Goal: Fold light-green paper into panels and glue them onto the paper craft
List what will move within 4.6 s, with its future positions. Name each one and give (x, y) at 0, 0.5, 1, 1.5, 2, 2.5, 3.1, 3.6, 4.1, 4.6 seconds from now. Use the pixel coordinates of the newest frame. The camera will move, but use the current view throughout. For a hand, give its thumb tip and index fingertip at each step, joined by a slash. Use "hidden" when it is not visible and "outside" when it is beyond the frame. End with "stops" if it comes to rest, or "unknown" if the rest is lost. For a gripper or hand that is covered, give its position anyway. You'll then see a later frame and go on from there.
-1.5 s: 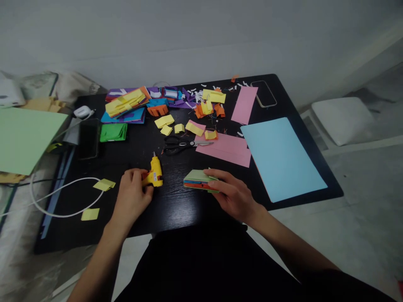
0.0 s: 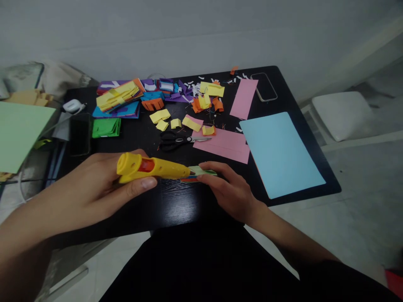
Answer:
folded paper craft with light-green cover: (199, 174) (199, 174) (198, 175) (200, 178) (198, 175) (197, 178) (196, 193) (198, 196) (200, 175) (198, 176)
yellow hot glue gun: (150, 168) (150, 167) (152, 168) (152, 168) (130, 171) (137, 169) (140, 168) stops
left hand: (154, 182)/(148, 186) (154, 183)/(144, 186) (158, 183)/(157, 182) (157, 185)/(152, 184) (111, 164)/(119, 152) (132, 179)/(134, 167) (167, 178)/(168, 169) (194, 179)/(192, 181) (145, 174)/(146, 163) (138, 178)/(139, 166)
right hand: (207, 183)/(194, 177) (207, 183)/(194, 178) (207, 182)/(196, 176) (206, 182)/(199, 169) (199, 180)/(195, 172) (198, 179)/(197, 170) (194, 182)/(194, 172) (196, 183)/(195, 174) (210, 175)/(212, 168) (212, 178)/(202, 172)

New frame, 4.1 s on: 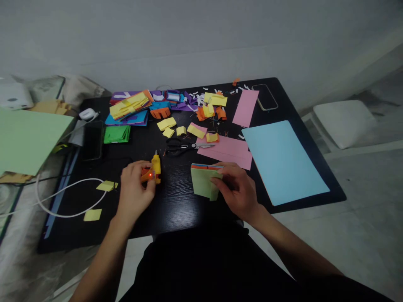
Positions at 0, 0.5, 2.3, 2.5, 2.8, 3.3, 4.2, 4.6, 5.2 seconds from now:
folded paper craft with light-green cover: (205, 180) (203, 181) (207, 180) (205, 180) (204, 181) (202, 177) (200, 173) stops
yellow hot glue gun: (153, 171) (150, 172) (160, 198) (164, 186) (169, 171) (169, 172) (169, 169) stops
left hand: (152, 178)/(153, 167) (145, 181)/(146, 170) (165, 204)/(164, 194) unknown
right hand: (214, 180)/(216, 173) (216, 183)/(207, 176) (219, 180)/(209, 175) (219, 181)/(208, 174) (220, 183)/(206, 177) (213, 182)/(205, 176) (215, 179)/(200, 173) (212, 178)/(201, 173) (208, 174)/(206, 174)

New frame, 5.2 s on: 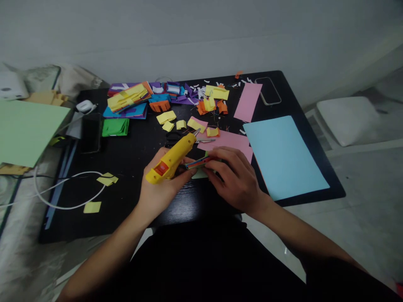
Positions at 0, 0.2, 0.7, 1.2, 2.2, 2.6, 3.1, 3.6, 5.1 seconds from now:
folded paper craft with light-green cover: (199, 167) (200, 166) (201, 163) (202, 165) (202, 166) (202, 171) (202, 188) (201, 191) (200, 191)
yellow hot glue gun: (170, 160) (171, 161) (166, 187) (175, 175) (153, 171) (149, 170) (158, 165) stops
left hand: (197, 167)/(186, 159) (196, 168)/(185, 159) (176, 200)/(163, 190) (183, 187)/(164, 186) unknown
right hand: (208, 168)/(206, 167) (208, 167)/(206, 167) (210, 166)/(206, 168) (211, 166)/(207, 169) (205, 164)/(205, 162) (200, 156)/(208, 147) (197, 166)/(200, 160) (195, 176)/(198, 163) (204, 168)/(197, 171)

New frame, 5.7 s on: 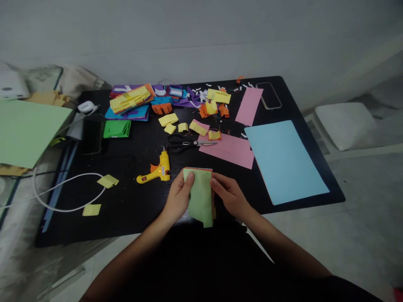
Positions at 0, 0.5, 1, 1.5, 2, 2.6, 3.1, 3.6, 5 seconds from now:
folded paper craft with light-green cover: (200, 195) (198, 194) (204, 186) (200, 186) (203, 192) (205, 183) (239, 177) (228, 181) (211, 181)
yellow hot glue gun: (159, 169) (159, 169) (159, 169) (159, 169) (159, 169) (159, 169) (159, 169) (157, 169) (172, 193)
left hand: (193, 172)/(200, 176) (198, 175)/(197, 173) (189, 185)/(186, 168) (188, 193)/(197, 187) (190, 189)/(192, 182) (204, 192)/(203, 185) (163, 175)/(166, 164) (153, 178)/(153, 169) (169, 202)/(173, 193)
right hand: (209, 178)/(199, 181) (209, 178)/(200, 178) (209, 187)/(204, 177) (210, 190)/(201, 186) (214, 182)/(213, 172) (209, 179)/(215, 158) (237, 160)/(236, 156) (225, 171)/(226, 168) (216, 179)/(208, 175)

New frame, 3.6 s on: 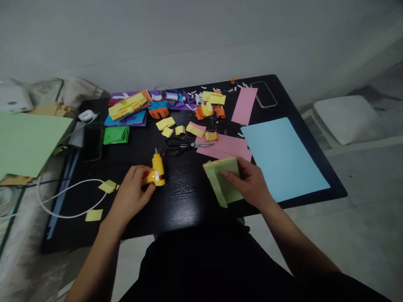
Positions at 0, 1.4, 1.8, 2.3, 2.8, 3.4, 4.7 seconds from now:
folded paper craft with light-green cover: (225, 180) (207, 181) (208, 182) (208, 183) (208, 185) (206, 192) (198, 209)
yellow hot glue gun: (154, 172) (164, 194) (167, 188) (168, 185) (163, 185) (151, 172) (146, 175)
left hand: (152, 182)/(152, 172) (165, 204)/(170, 194) (167, 197)/(165, 198) (166, 194)/(168, 193) (161, 194)/(160, 195) (149, 183)/(148, 174) (205, 192)/(203, 196)
right hand: (221, 171)/(222, 168) (212, 180)/(204, 176) (212, 180)/(203, 179) (212, 180)/(205, 179) (212, 175)/(211, 175) (207, 167)/(208, 163) (200, 191)/(198, 181)

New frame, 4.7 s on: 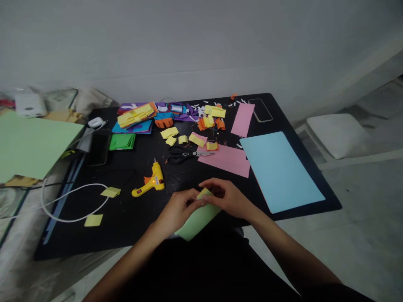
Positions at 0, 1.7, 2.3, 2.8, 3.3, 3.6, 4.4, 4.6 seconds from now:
folded paper craft with light-green cover: (198, 216) (213, 226) (210, 216) (326, 121) (243, 201) (219, 190) (207, 194) (205, 197)
left hand: (206, 200)/(204, 204) (187, 219)/(195, 216) (186, 221)/(197, 214) (242, 247)/(262, 249) (237, 223)/(254, 219) (211, 216)/(212, 237) (175, 173)/(178, 193) (184, 178)/(187, 178)
right hand: (201, 198)/(199, 189) (207, 177)/(206, 177) (208, 221)/(198, 214) (293, 149)/(270, 138) (247, 217)/(221, 197) (218, 188)/(211, 182) (200, 203)/(202, 186) (200, 208)/(202, 191)

